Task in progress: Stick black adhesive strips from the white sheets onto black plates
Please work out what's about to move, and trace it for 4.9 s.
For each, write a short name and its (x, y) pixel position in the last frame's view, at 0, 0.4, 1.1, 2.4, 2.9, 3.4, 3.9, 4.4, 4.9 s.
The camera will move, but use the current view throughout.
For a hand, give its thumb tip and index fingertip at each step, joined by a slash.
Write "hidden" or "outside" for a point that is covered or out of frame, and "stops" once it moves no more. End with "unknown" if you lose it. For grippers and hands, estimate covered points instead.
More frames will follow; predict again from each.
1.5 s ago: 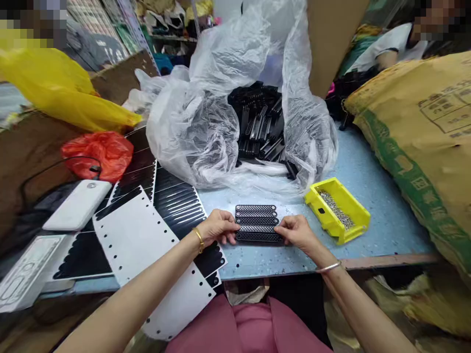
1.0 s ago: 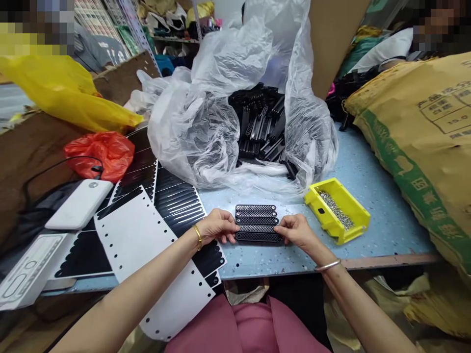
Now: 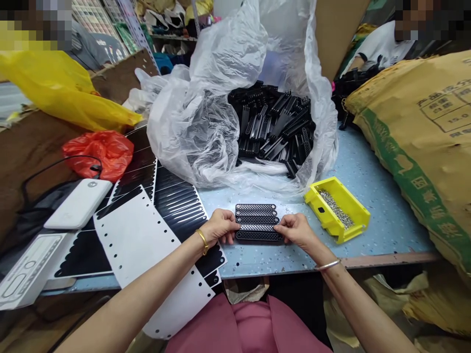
left hand: (245, 227)/(236, 226) (242, 228)/(239, 226) (238, 227)/(237, 226) (238, 244)/(241, 239) (243, 246)/(249, 236) (251, 244)/(258, 235) (251, 239)/(256, 239) (246, 240)/(253, 235) (247, 238)/(252, 240)
right hand: (273, 227)/(280, 232) (273, 227)/(280, 232) (273, 227)/(280, 233) (346, 205)/(344, 210) (262, 236)/(261, 245) (263, 237)/(259, 241) (350, 213)/(352, 217) (273, 235)/(268, 236) (267, 236)/(263, 240)

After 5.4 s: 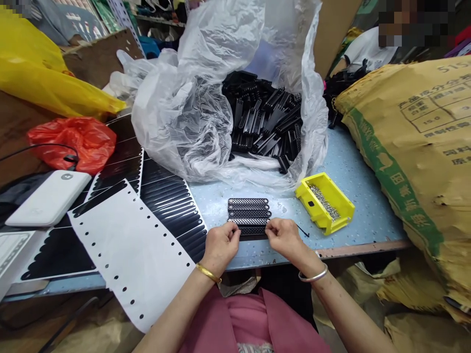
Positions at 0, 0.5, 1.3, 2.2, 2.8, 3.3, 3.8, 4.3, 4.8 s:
left hand: (237, 231)/(238, 237) (238, 230)/(239, 237) (235, 231)/(234, 236) (238, 230)/(230, 232) stops
right hand: (269, 231)/(266, 235) (275, 229)/(271, 232) (271, 229)/(275, 233) stops

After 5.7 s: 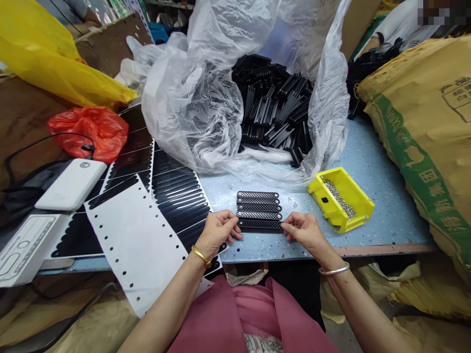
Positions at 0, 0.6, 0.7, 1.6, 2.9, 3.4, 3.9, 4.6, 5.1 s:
white backing sheet with black dots: (142, 244) (142, 244) (142, 244) (166, 253) outside outside outside (193, 255) (181, 233)
black adhesive strip: hidden hidden hidden (143, 198) (247, 273) (251, 307) (251, 292) (314, 253) (275, 200)
left hand: (244, 218)/(239, 224) (246, 221)/(240, 223) (246, 221)/(240, 223) (150, 242)/(138, 225) (235, 307)/(244, 299) outside (245, 318)/(241, 342) (135, 217)/(134, 211) (146, 156)/(150, 155)
right hand: (279, 224)/(285, 228) (279, 224)/(285, 229) (282, 221)/(286, 228) (170, 237)/(172, 217) (251, 316)/(246, 305) (255, 340)/(247, 334) (244, 316)/(240, 326) (347, 273)/(340, 257) (291, 206)/(291, 196)

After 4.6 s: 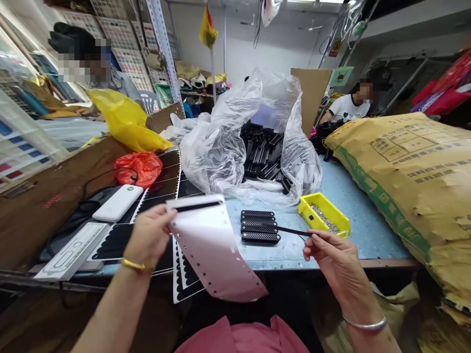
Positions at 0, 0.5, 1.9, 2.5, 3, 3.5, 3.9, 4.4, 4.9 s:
white backing sheet with black dots: (212, 248) (194, 248) (210, 221) stops
black adhesive strip: (294, 232) (270, 208) (258, 203) (261, 207) (256, 210) (256, 211) (259, 226) stops
left hand: (182, 211)/(180, 210) (179, 183)/(181, 183) (249, 200)/(245, 205) (240, 205)/(243, 204) (239, 213)/(247, 214) (240, 214)/(247, 212) (239, 214)/(242, 217) (246, 237)/(246, 231) (247, 238)/(247, 234)
right hand: (312, 238)/(310, 232) (280, 209)/(281, 205) (270, 199)/(272, 202) (271, 204)/(275, 208) (266, 206)/(268, 209) (265, 206)/(269, 209) (274, 224)/(279, 231) (272, 227)/(277, 234) (271, 228)/(276, 234)

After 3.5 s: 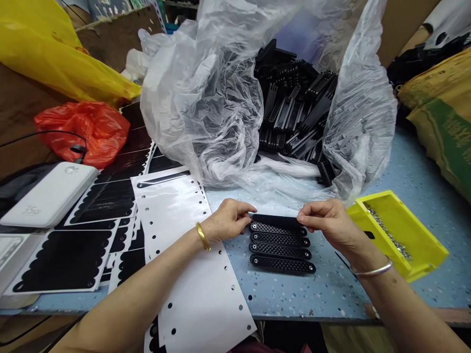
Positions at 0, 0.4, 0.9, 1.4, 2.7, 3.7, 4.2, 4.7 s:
black adhesive strip: (277, 221) (284, 263) (283, 265) (281, 263) stops
left hand: (249, 220)/(260, 215) (249, 241)/(254, 245) (258, 271)/(257, 254) (260, 270)/(259, 256) (258, 256)/(258, 261) (258, 255)/(257, 258) (258, 257)/(257, 259) (254, 263)/(254, 252)
right hand: (297, 218)/(302, 224) (314, 264)/(322, 275) (309, 267)/(318, 279) (306, 266)/(314, 278) (304, 263)/(307, 261) (312, 262)/(316, 274) stops

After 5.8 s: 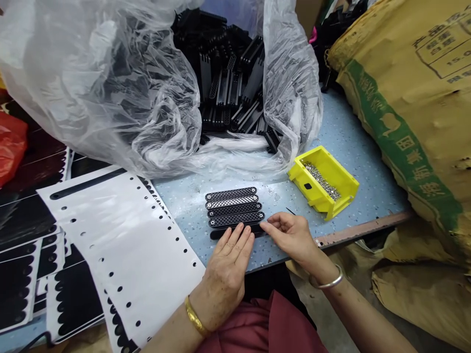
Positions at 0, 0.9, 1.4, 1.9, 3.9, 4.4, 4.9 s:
white backing sheet with black dots: (127, 255) (127, 255) (127, 255) (127, 255) (131, 325) outside outside
full sheet of black adhesive strips: (88, 167) (88, 167) (88, 167) (88, 167) (88, 167) (129, 211) (156, 242)
left hand: (233, 263)/(259, 234) (199, 264)/(213, 242) (211, 245)/(219, 235) (212, 246)/(221, 237) outside/(102, 337) unknown
right hand: (261, 223)/(265, 227) (265, 225)/(265, 235) (244, 268)/(229, 244) (279, 247)/(259, 226) (203, 338)/outside unknown

